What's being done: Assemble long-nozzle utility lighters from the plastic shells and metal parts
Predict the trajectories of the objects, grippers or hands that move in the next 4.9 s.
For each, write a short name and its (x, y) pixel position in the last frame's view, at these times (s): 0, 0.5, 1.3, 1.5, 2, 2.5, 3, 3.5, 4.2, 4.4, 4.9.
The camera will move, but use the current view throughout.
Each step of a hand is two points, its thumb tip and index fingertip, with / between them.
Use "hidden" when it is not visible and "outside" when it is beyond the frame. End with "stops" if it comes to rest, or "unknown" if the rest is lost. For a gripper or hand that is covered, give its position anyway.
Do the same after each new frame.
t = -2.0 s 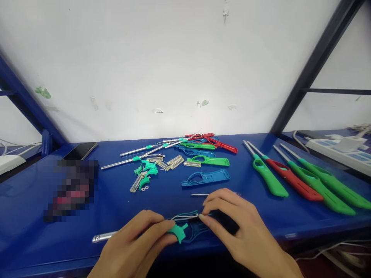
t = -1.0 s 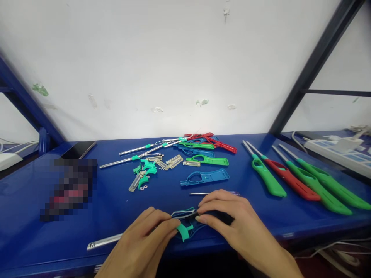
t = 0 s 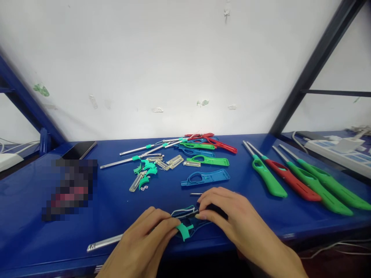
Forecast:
teal plastic trigger: (184, 231) (183, 227) (184, 226) (183, 226) (185, 227) (185, 227) (185, 227) (186, 224) stops
black piezo igniter with white wire: (195, 212) (197, 211) (198, 216) (197, 219) (197, 226) (197, 228) (197, 225) (197, 223) (197, 222) (196, 219) (196, 213)
left hand: (169, 225)/(183, 226) (170, 227)/(182, 221) (170, 227)/(183, 220) (170, 226)/(182, 219) (171, 227)/(182, 227) (171, 224)/(182, 225) (171, 223)/(181, 225) (172, 222)/(184, 219) (173, 223)/(184, 220) (173, 221)/(182, 219) (170, 223)/(179, 223)
right hand: (198, 213)/(201, 216) (201, 207)/(202, 212) (201, 211)/(203, 213) (200, 215)/(203, 218) (196, 225)/(200, 228) (197, 224)/(200, 232) (196, 223)/(200, 230) (196, 223)/(196, 224) (197, 222)/(197, 223) (199, 216)/(201, 221) (201, 211)/(201, 214)

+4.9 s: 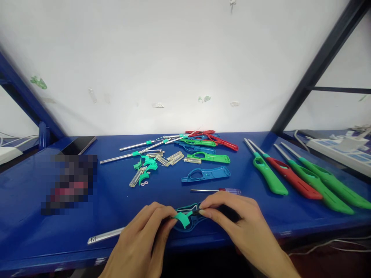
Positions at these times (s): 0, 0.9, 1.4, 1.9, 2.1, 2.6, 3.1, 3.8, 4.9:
black piezo igniter with white wire: (196, 209) (197, 209) (197, 210) (197, 219) (196, 222) stops
right hand: (201, 208)/(202, 211) (201, 211)/(203, 217) (201, 206)/(203, 207) (198, 217)/(202, 217) (196, 221)/(201, 222) (197, 219)/(201, 222) (198, 219)/(200, 224) (198, 218)/(202, 223) (196, 223)/(203, 221)

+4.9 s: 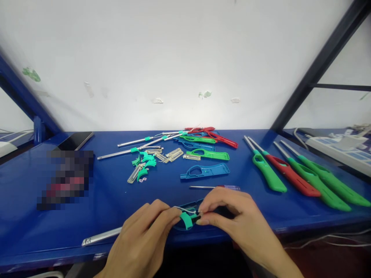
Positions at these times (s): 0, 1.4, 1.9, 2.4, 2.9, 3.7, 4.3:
teal plastic trigger: (187, 220) (186, 213) (184, 212) (184, 212) (186, 213) (185, 215) (187, 217)
left hand: (168, 215)/(181, 217) (172, 208)/(180, 210) (171, 208)/(179, 211) (171, 208)/(180, 210) (173, 209)/(182, 210) (172, 208)/(181, 211) (176, 210)/(184, 214)
right hand: (195, 220)/(201, 217) (196, 206)/(195, 210) (194, 205)/(194, 207) (195, 205)/(193, 206) (195, 208)/(190, 208) (192, 203)/(194, 206) (200, 206)/(194, 200)

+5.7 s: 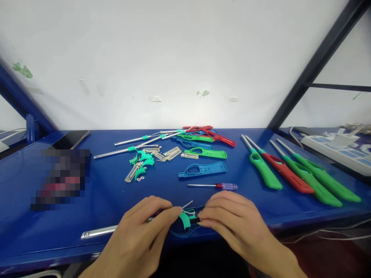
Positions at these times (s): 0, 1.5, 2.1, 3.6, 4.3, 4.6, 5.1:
left hand: (165, 215)/(184, 212) (160, 214)/(184, 215) (166, 224)/(192, 214) (183, 238)/(186, 222) stops
right hand: (203, 221)/(199, 219) (205, 223)/(201, 221) (204, 223)/(201, 224) (204, 224)/(203, 226) (206, 228)/(202, 228) (205, 223)/(203, 228) (209, 224)/(199, 227)

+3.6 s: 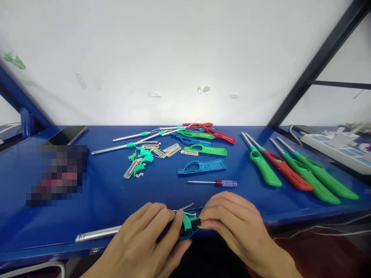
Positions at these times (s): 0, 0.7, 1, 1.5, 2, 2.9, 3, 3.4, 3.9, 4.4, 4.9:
left hand: (182, 234)/(185, 219) (184, 233)/(186, 218) (182, 234)/(185, 218) (183, 233)/(186, 217) (183, 234)/(186, 218) (178, 229)/(189, 223) (178, 229)/(190, 223) (180, 231)/(189, 221) (177, 231)/(187, 223) (177, 233)/(189, 222) (189, 243)/(191, 220)
right hand: (204, 220)/(203, 223) (205, 225)/(201, 224) (205, 219)/(202, 225) (209, 220)/(199, 223) (205, 220)/(202, 225) (206, 224)/(197, 224) (205, 224)/(198, 224) (203, 221)/(198, 223) (206, 222)/(198, 225) (204, 231)/(198, 226) (207, 229)/(198, 223)

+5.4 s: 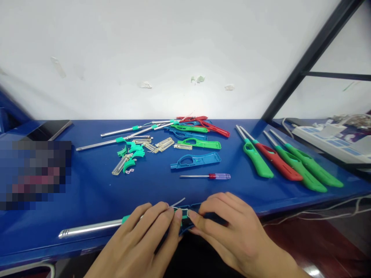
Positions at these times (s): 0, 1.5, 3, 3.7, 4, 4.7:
blue lighter shell with long metal nozzle: (185, 219) (186, 215) (176, 221) (176, 221) (176, 220) (173, 208)
teal plastic trigger: (182, 219) (181, 217) (179, 217) (179, 217) (179, 216) (178, 207)
black piezo igniter with white wire: (187, 222) (190, 216) hidden hidden (190, 218) (190, 210)
left hand: (165, 239)/(181, 223) (150, 235)/(178, 218) (160, 211)/(174, 208) (153, 215)/(173, 210) (160, 221)/(170, 212) (138, 190)/(143, 182)
right hand: (197, 221)/(190, 219) (196, 223)/(185, 205) (180, 209)/(174, 213) (181, 211)/(183, 218) (187, 202)/(184, 208) (188, 144)/(187, 145)

